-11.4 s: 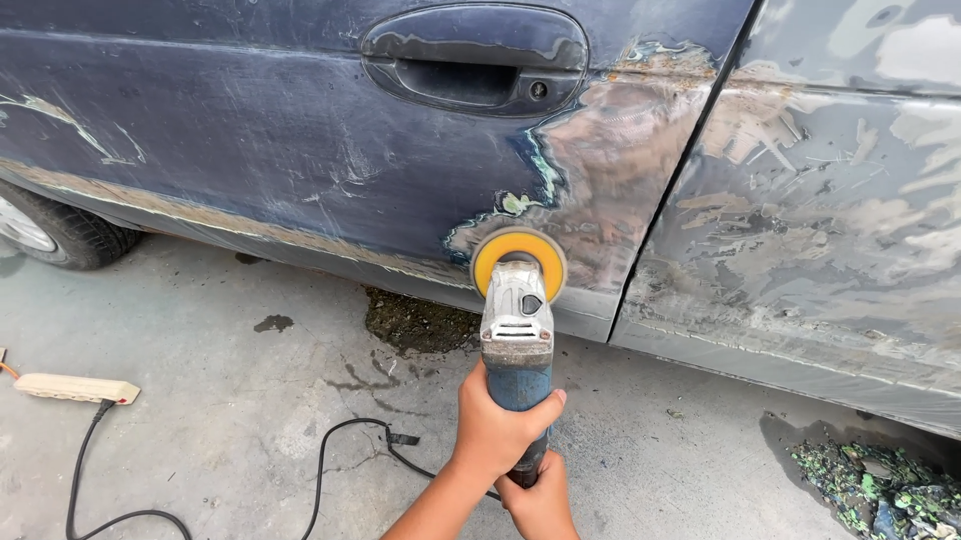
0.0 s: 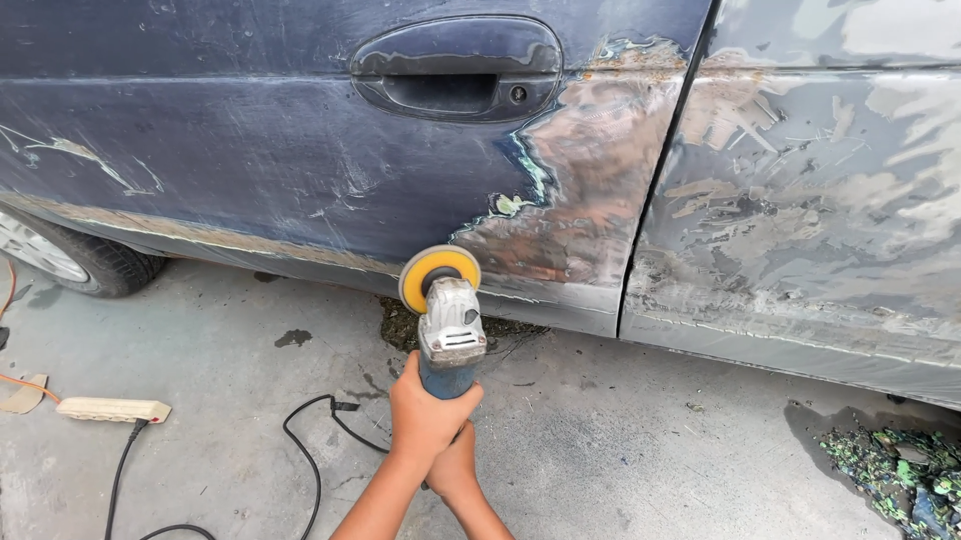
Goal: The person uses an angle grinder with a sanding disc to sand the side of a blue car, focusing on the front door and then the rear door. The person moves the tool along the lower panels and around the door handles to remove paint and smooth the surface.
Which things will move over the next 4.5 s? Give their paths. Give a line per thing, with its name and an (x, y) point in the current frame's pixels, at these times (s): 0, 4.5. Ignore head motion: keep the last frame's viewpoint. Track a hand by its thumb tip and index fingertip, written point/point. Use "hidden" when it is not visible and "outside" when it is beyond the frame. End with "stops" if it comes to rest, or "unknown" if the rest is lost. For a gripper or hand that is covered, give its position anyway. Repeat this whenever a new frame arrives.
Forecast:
blue and silver angle grinder with yellow sanding disc: (451, 348) (511, 325)
left hand: (474, 384)/(447, 374) (558, 356)/(511, 337)

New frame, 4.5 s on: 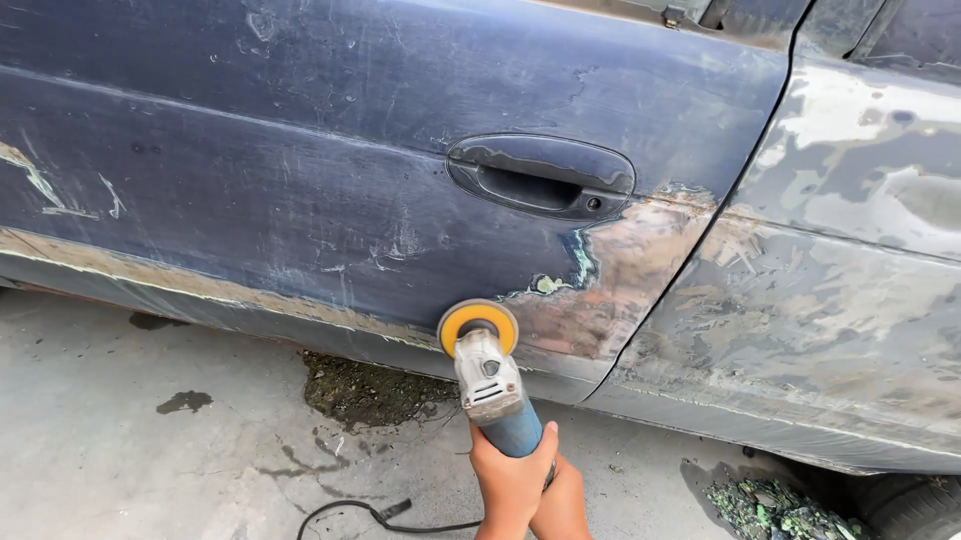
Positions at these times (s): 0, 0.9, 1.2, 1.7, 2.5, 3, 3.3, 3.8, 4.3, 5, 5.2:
blue and silver angle grinder with yellow sanding disc: (494, 396) (527, 408) (519, 403) (519, 402) (543, 394) (580, 392) (576, 392) (580, 393) (570, 401) (537, 406) (534, 403)
left hand: (551, 427)/(498, 408) (596, 429)/(577, 422) (589, 424)/(573, 417) (585, 425)/(570, 421) (608, 427)/(580, 428) (634, 433)/(594, 410) (630, 431)/(589, 410) (622, 430)/(581, 405) (611, 428)/(571, 404) (592, 426)/(564, 422) (591, 424)/(560, 418)
right hand: (519, 467)/(522, 463) (611, 511)/(616, 502) (613, 509)/(625, 505) (604, 509)/(612, 509) (604, 509)/(622, 516) (616, 514)/(638, 524) (614, 511)/(632, 521) (605, 506)/(620, 513) (596, 502)/(606, 509) (586, 499)/(598, 506) (587, 498)/(601, 505)

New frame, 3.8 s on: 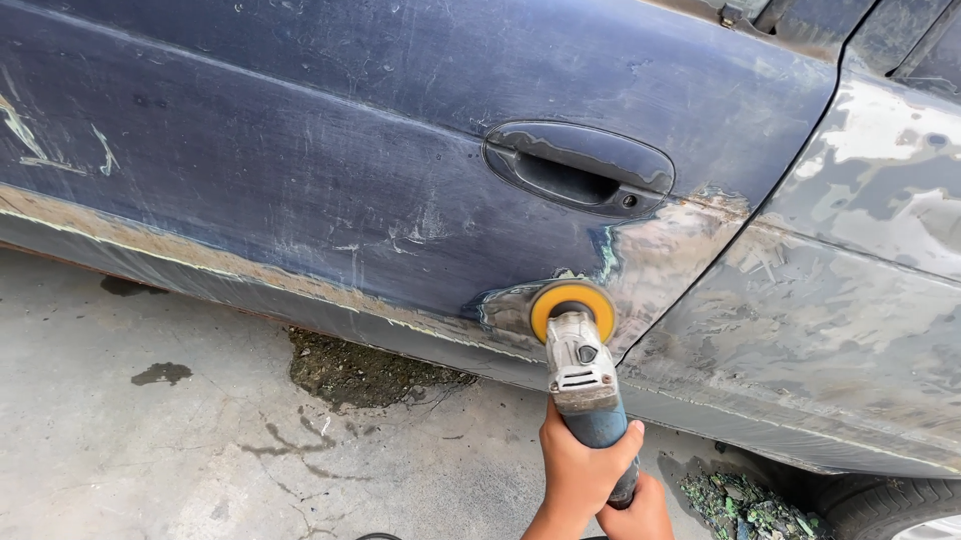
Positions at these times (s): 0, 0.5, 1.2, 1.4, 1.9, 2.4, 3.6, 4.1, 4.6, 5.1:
blue and silver angle grinder with yellow sanding disc: (584, 384) (573, 391) (540, 394) (537, 391) (531, 392) (556, 391) (609, 386) (555, 382) stops
left hand: (633, 423)/(590, 396) (620, 420)/(578, 394) (599, 417)/(571, 411) (598, 415)/(566, 408) (596, 415)/(569, 415) (614, 420)/(571, 395) (651, 422)/(607, 401) (614, 411)/(569, 390) (614, 408)/(567, 384) (612, 409)/(567, 379)
right hand: (598, 494)/(612, 501) (590, 490)/(598, 496) (581, 486)/(592, 493) (581, 486)/(595, 493) (579, 486)/(593, 493) (582, 490)/(594, 497) (586, 486)/(598, 492) (582, 485)/(593, 491) stops

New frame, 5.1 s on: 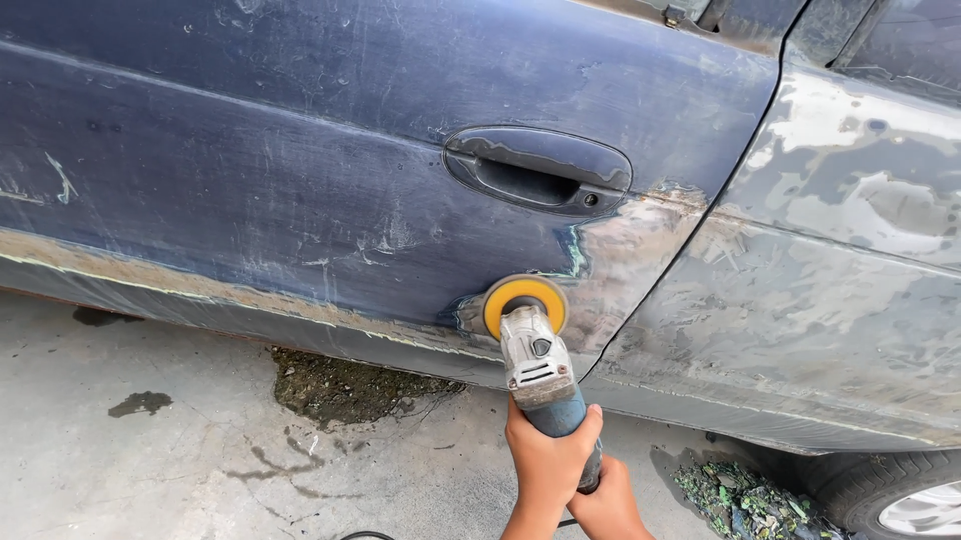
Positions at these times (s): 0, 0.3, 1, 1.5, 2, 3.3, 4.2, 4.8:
blue and silver angle grinder with yellow sanding disc: (542, 376) (578, 376) (547, 373) (546, 371) (620, 370) (570, 377) (522, 363) (560, 367)
left hand: (594, 407)/(548, 380) (620, 410)/(578, 397) (596, 405)/(550, 379) (592, 403)/(548, 382) (641, 413)/(597, 399) (616, 411)/(574, 396) (568, 397)/(525, 393) (590, 403)/(546, 392)
right hand: (566, 484)/(583, 491) (577, 486)/(591, 492) (563, 482)/(580, 489) (560, 480)/(576, 487) (572, 481)/(587, 487) (565, 483)/(576, 475) (509, 466)/(520, 451) unknown

